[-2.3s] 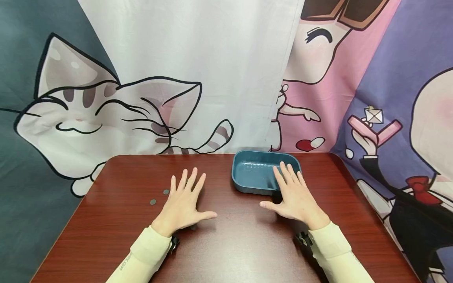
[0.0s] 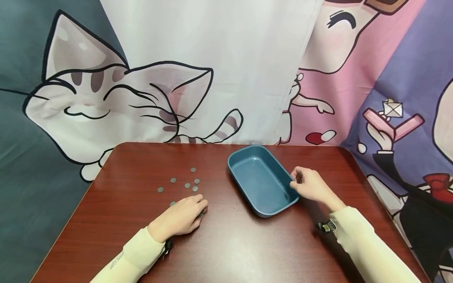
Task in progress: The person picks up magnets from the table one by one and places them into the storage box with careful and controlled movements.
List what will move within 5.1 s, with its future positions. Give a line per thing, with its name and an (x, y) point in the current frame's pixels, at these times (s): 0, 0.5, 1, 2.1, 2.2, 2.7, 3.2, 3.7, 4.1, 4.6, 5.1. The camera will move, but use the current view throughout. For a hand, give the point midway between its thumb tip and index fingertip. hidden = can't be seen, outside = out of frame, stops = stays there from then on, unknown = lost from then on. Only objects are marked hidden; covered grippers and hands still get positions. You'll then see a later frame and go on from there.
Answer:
blue plastic storage box: (262, 181) (255, 191) (251, 195) (252, 199) stops
left hand: (201, 216) (204, 211) (222, 198) (260, 189) (259, 187) (261, 182) (261, 184) (264, 181) (264, 181) (263, 181) (260, 179)
right hand: (294, 183) (284, 209) (273, 190) (272, 188) (272, 188) (272, 191) stops

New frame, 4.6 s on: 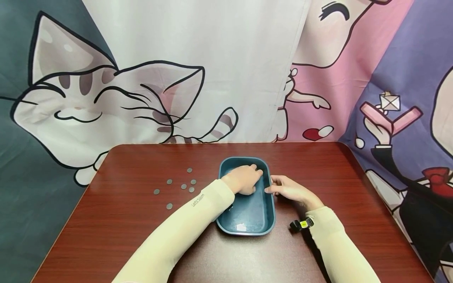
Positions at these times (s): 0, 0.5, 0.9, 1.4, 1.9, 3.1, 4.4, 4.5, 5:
left hand: (260, 180) (257, 178) (242, 175) (215, 178) (193, 195) (170, 206) (186, 195) (191, 192) (222, 183)

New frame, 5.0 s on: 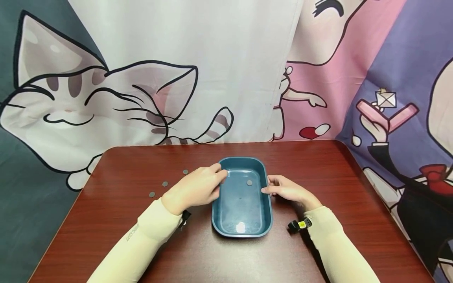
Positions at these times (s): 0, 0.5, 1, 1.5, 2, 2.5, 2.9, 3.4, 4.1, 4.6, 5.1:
left hand: (218, 185) (247, 183) (253, 190) (253, 193) (253, 193) (253, 193) (253, 194) (253, 193) (254, 184) (231, 176) (197, 178)

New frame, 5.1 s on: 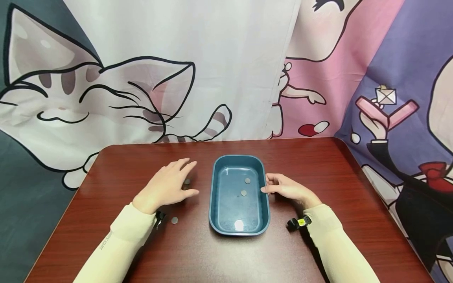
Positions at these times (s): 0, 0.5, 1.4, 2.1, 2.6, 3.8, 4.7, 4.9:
left hand: (195, 177) (168, 184) (151, 192) (149, 193) (152, 189) (206, 168) (248, 171) (250, 172)

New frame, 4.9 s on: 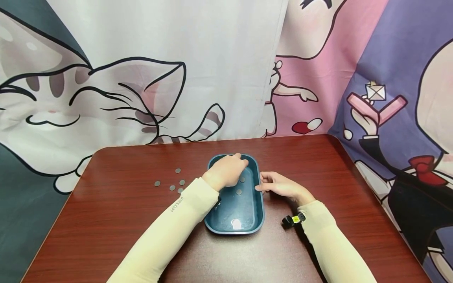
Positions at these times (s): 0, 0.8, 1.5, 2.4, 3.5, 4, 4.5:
left hand: (243, 171) (240, 179) (241, 180) (240, 175) (228, 169) (198, 169) (174, 175)

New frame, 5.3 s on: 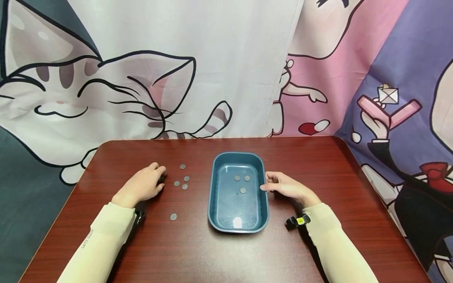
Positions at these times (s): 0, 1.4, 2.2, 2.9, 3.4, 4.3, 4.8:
left hand: (163, 180) (172, 178) (214, 175) (236, 186) (242, 182) (245, 185) (244, 187)

